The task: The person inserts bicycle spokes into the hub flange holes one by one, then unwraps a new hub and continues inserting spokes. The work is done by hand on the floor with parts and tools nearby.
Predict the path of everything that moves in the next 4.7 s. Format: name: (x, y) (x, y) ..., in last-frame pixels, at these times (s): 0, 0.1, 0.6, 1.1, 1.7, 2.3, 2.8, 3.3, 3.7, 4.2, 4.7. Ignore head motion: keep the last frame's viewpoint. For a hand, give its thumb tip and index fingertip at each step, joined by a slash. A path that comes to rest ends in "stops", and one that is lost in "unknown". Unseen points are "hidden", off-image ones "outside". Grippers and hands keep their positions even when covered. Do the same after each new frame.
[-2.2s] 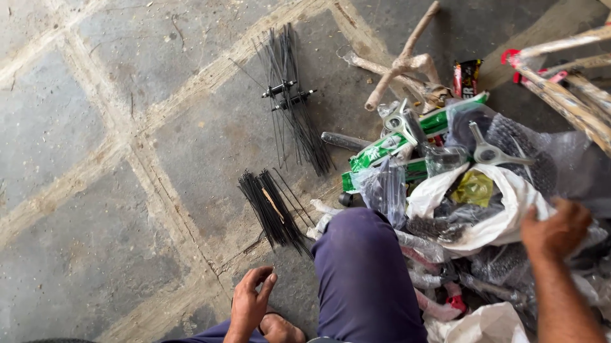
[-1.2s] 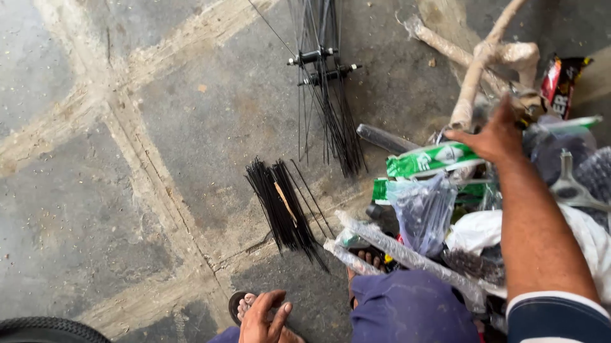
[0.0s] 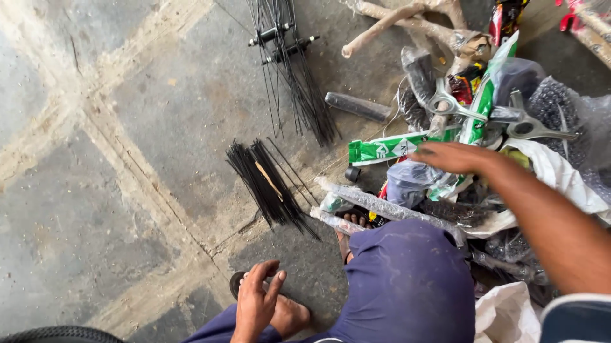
clear plastic bag with red print: hidden hidden hidden hidden (410, 127) (220, 298) (230, 280) (244, 266) (252, 270) (242, 273) (259, 276)
long green and white packet: (387, 149) (382, 149) (379, 176) (368, 179) stops
left hand: (282, 274)/(276, 264) (282, 273)/(276, 262) (285, 271)/(278, 262) (286, 261)/(278, 253) (291, 274)/(286, 256) (214, 304)/(211, 280) (212, 253)/(216, 251) (206, 247)/(210, 244) (204, 249)/(208, 250) (190, 249)/(200, 250) (232, 256)/(235, 240)
right hand: (412, 169)/(421, 145) (396, 158)/(400, 133) (393, 155)/(397, 154) (409, 124)/(416, 123) (450, 114)/(459, 119) (256, 268)/(243, 239) (228, 305)/(213, 283) (220, 288)/(219, 263) (236, 296)/(230, 265) (247, 296)/(231, 265) (244, 260)/(243, 251)

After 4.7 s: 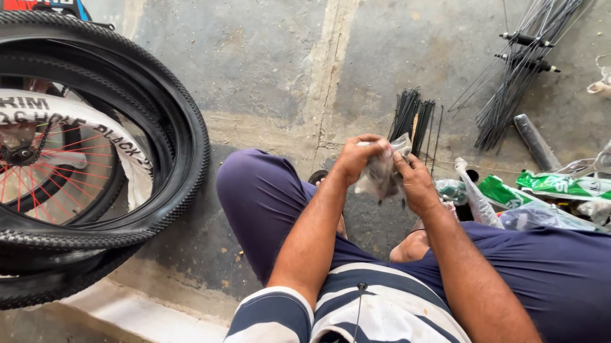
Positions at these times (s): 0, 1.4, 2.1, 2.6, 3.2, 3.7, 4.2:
clear plastic bag with red print: (382, 171) (400, 176) (401, 173) (400, 187) (400, 187) (386, 180) (387, 187)
black bicycle hub: hidden hidden (454, 155) (423, 155) (408, 141) (406, 154) (402, 159)
thin clear plastic wrap: hidden hidden (450, 155) (423, 155) (407, 142) (407, 149) (400, 156)
left hand: (388, 139)/(391, 136) (390, 141)/(395, 148) (394, 183)/(390, 170) (403, 163)/(405, 163) (409, 166)/(395, 146) (401, 156)/(393, 146) (396, 151)/(398, 153)
right hand: (393, 149)/(387, 148) (406, 156)/(403, 149) (493, 134)/(478, 136) (451, 121)/(435, 127) (423, 145)/(422, 130) (402, 159)/(413, 137) (407, 157)/(404, 136)

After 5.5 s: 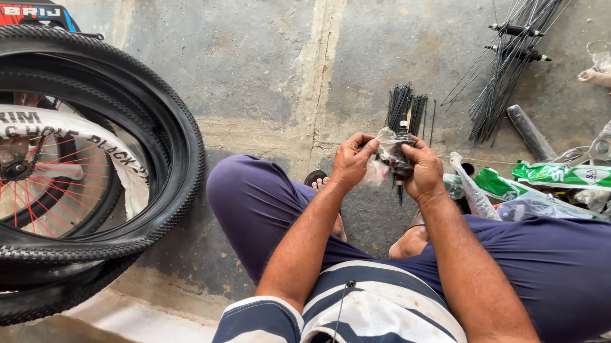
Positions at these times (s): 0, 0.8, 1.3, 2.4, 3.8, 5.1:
clear plastic bag with red print: (376, 171) (372, 178) (350, 178) (369, 176) (368, 169) (372, 134)
black bicycle hub: (401, 157) (395, 165) (404, 145) (416, 148) (388, 197) (388, 197)
thin clear plastic wrap: (388, 146) (381, 148) (358, 156) (381, 158) (395, 139) hidden
left hand: (377, 142)/(378, 143) (371, 135)/(375, 139) (371, 159)/(367, 149) (383, 160)/(386, 157) (360, 127)/(368, 124) (347, 137)/(336, 104)
right hand: (404, 141)/(401, 129) (386, 148)/(386, 141) (418, 127)/(410, 123) (436, 125)/(428, 133) (398, 136)/(396, 130) (382, 143)/(379, 138)

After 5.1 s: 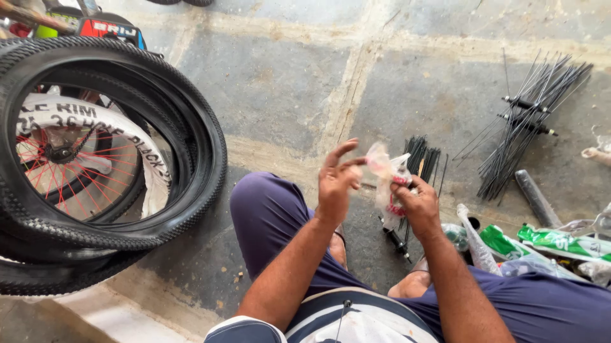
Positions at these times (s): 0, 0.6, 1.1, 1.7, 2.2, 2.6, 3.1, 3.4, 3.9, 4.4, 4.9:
clear plastic bag with red print: (387, 176) (384, 172) (385, 172) (393, 180) (384, 184) (384, 181) (400, 173) (386, 168) (366, 255) stops
black bicycle hub: hidden hidden hidden hidden (384, 195) (395, 182) (415, 178) (430, 173) (413, 190) (398, 174) (397, 174)
thin clear plastic wrap: hidden hidden hidden hidden hidden (427, 188) (420, 199) (437, 194) (436, 199) (434, 205) (438, 190)
thin clear plastic wrap: hidden hidden hidden hidden hidden hidden hidden hidden (412, 191) (397, 176) (396, 175)
left hand: (365, 174)/(359, 144) (383, 162)/(384, 156) (374, 153)/(379, 144) (390, 172)/(388, 156) (383, 168)/(382, 164) (383, 175)/(393, 176) (382, 165)/(385, 167) (358, 154)/(355, 160) (397, 179)/(409, 178) (385, 174)/(402, 177) (381, 179)/(402, 172)
right hand: (395, 185)/(392, 181) (387, 178)/(387, 172) (396, 169)/(392, 164) (410, 176)/(395, 173) (378, 212)/(377, 197) (400, 183)/(420, 172) (430, 172)/(424, 169) (456, 168)/(451, 169) (443, 170)/(435, 175) (435, 175)/(425, 175) (422, 180)/(411, 181)

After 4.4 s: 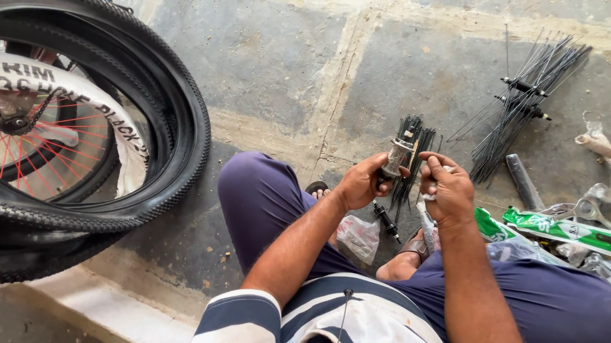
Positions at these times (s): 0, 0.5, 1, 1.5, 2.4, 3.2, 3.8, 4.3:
black bicycle hub: (397, 155) (397, 156) (397, 155) (396, 162) (385, 163) (389, 168) (381, 163) (380, 161)
thin clear plastic wrap: (432, 189) (437, 174) (430, 173) (435, 170) (424, 172) (483, 167) (433, 174) (413, 187)
thin clear plastic wrap: (396, 157) (395, 157) (397, 158) (396, 168) (402, 168) (438, 174) (424, 191) (405, 183)
left hand: (383, 155)/(401, 159) (379, 160)/(402, 153) (380, 164)/(399, 152) (399, 186)/(400, 157) (397, 182)/(392, 157) (381, 153)/(402, 159) (384, 157)/(392, 159) (375, 150)/(388, 152)
right hand: (435, 157)/(424, 157) (422, 163)/(410, 163) (411, 168)/(407, 167) (415, 170)/(421, 165) (417, 161)/(414, 162) (472, 156)/(470, 158) (420, 168)/(412, 175) (403, 184)/(404, 177)

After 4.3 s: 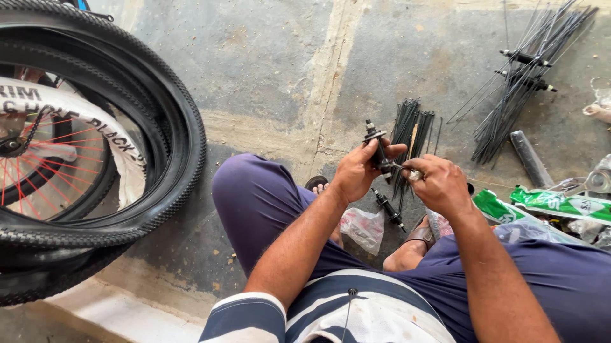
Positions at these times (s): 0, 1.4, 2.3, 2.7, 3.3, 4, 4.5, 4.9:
clear plastic bag with red print: (363, 229) (363, 229) (363, 229) (363, 229) (363, 229) (389, 207) (391, 136) (444, 148)
black bicycle hub: (378, 152) (389, 164) (373, 156) (359, 169) (363, 178) stops
thin clear plastic wrap: (414, 175) (426, 181) (496, 153) (478, 157) (474, 169) hidden hidden hidden
thin clear plastic wrap: (406, 171) (416, 174) (468, 171) (465, 169) (455, 165) (434, 160) (422, 158) hidden
left hand: (372, 140)/(386, 141) (398, 180)/(401, 174) (380, 167)/(370, 158) (356, 177)/(351, 164) (379, 210)/(371, 200) (360, 197)/(357, 192) (362, 148)/(367, 134) (383, 168)/(397, 160)
right hand: (403, 172)/(404, 165) (410, 171)/(407, 156) (480, 155)/(488, 147) (470, 159)/(466, 153) (483, 140)/(479, 147) (419, 155)/(430, 150) (434, 138)/(440, 138) (407, 162)/(422, 150)

